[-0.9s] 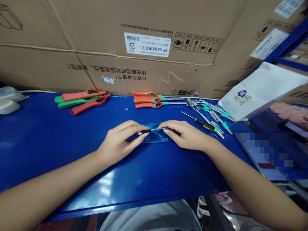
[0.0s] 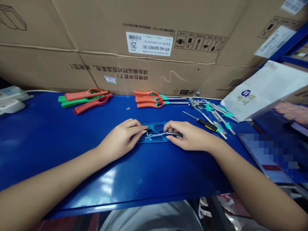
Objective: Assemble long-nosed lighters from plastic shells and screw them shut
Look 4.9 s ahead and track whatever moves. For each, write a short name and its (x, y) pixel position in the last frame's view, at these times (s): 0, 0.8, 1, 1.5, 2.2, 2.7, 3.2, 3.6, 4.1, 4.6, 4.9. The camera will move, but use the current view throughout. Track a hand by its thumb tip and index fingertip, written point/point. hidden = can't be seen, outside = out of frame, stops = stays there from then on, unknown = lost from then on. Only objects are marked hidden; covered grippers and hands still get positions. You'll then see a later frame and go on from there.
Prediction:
blue plastic lighter shell half: (152, 139) (152, 139) (152, 139) (152, 139) (152, 139) (151, 142) (153, 145) (152, 146) stops
metal nozzle tube with green collar and wired igniter: (173, 134) (179, 137) (178, 137) (177, 136) (177, 136) (177, 139) (172, 141) (172, 146) stops
left hand: (145, 132)/(149, 129) (145, 137)/(148, 137) (145, 138)/(148, 137) (145, 137)/(148, 137) (145, 137)/(148, 137) (148, 142)/(154, 139) (150, 144)/(155, 142) (150, 145)/(152, 145) (149, 146)/(150, 144) (148, 148)/(151, 145) (150, 148)/(153, 141)
right hand: (168, 137)/(165, 135) (172, 141)/(172, 140) (172, 139)/(171, 141) (170, 137)/(167, 141) (167, 138)/(168, 139) (168, 143)/(174, 145) (162, 141)/(158, 141) (164, 150)/(162, 150) (163, 153)/(171, 153) (163, 149)/(164, 150) (163, 147)/(163, 150)

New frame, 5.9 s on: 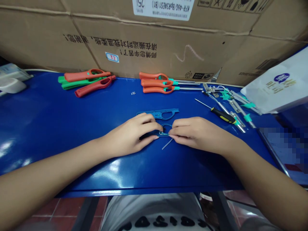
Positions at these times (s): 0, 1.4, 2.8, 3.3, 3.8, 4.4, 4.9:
metal nozzle tube with green collar and wired igniter: (171, 135) (190, 135) (196, 133) stops
small green plastic trigger: hidden hidden (226, 96) (224, 97) (226, 96) (227, 92) (187, 117)
right hand: (173, 137)/(172, 142) (179, 135)/(175, 140) (223, 102)/(222, 96) (222, 102)/(221, 97) (223, 101)/(223, 98) (220, 94)/(220, 95) (185, 108)/(185, 112)

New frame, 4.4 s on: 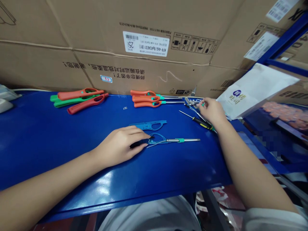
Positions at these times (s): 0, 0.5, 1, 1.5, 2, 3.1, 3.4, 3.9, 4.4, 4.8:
blue plastic lighter shell half: (150, 141) (151, 141) (152, 141) (151, 139) (151, 142) (148, 145) (148, 145) (146, 146) (146, 145) (147, 143)
small green plastic trigger: (203, 105) (173, 127) (175, 124) (172, 129) (160, 137) (153, 143) (154, 143) (153, 146) (153, 145) (152, 142)
left hand: (146, 144)/(151, 139) (147, 144)/(153, 139) (147, 145)/(154, 139) (147, 144)/(153, 135) (149, 147)/(153, 140) (148, 150)/(151, 142) (149, 150)/(153, 139) (152, 148)/(153, 146) (152, 147)/(151, 144) (150, 144)/(152, 138)
right hand: (198, 106)/(198, 107) (171, 119)/(172, 122) (172, 126)/(172, 127) (173, 133)/(174, 128) (165, 138)/(164, 140) (162, 146)/(163, 152) (160, 146)/(159, 148) (158, 151)/(158, 150) (158, 150)/(158, 149) (157, 145)/(162, 144)

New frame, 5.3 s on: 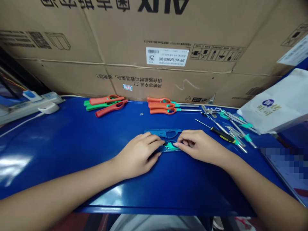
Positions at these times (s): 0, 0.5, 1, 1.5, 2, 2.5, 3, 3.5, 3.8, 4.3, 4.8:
clear gas canister: (208, 111) (208, 111) (208, 111) (219, 113) (215, 109) (157, 136) (157, 143) (156, 145) (158, 146) stops
left hand: (160, 153)/(166, 144) (159, 151)/(166, 143) (158, 150)/(166, 142) (158, 151)/(166, 143) (166, 151)/(169, 142) (166, 141)/(168, 140) (163, 145)/(163, 142) (162, 148)/(164, 144) (162, 149)/(162, 145) (164, 152)/(165, 147) (164, 151)/(165, 147)
right hand: (176, 143)/(180, 147) (214, 118)/(215, 113) (224, 116)/(223, 113) (216, 117)/(217, 118) (215, 114)/(218, 118) (168, 152)/(169, 147) (171, 151)/(170, 151) (172, 150)/(172, 151) stops

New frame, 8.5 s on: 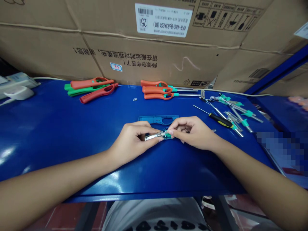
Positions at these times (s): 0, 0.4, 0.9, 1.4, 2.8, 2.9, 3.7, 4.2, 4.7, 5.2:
blue plastic lighter shell half: (165, 137) (165, 137) (165, 137) (165, 137) (158, 135) (157, 135) (157, 133) (161, 134) stops
metal nozzle tube with green collar and wired igniter: (213, 130) (213, 130) (213, 130) (213, 130) hidden hidden (192, 131) (184, 133) stops
left hand: (162, 138)/(164, 132) (162, 138)/(163, 133) (162, 140)/(165, 134) (162, 139)/(164, 134) (157, 137)/(157, 134) (155, 135)/(157, 135) (152, 134)/(154, 131) (157, 138)/(162, 135) (155, 137)/(166, 136) (154, 137)/(166, 136)
right hand: (168, 133)/(169, 135) (167, 136)/(169, 135) (166, 138)/(169, 137) (167, 137)/(169, 136) (170, 140)/(162, 129) (170, 140)/(161, 130) (180, 131)/(176, 130) (174, 135)/(173, 134) (176, 133)/(176, 134) (176, 133)/(176, 135)

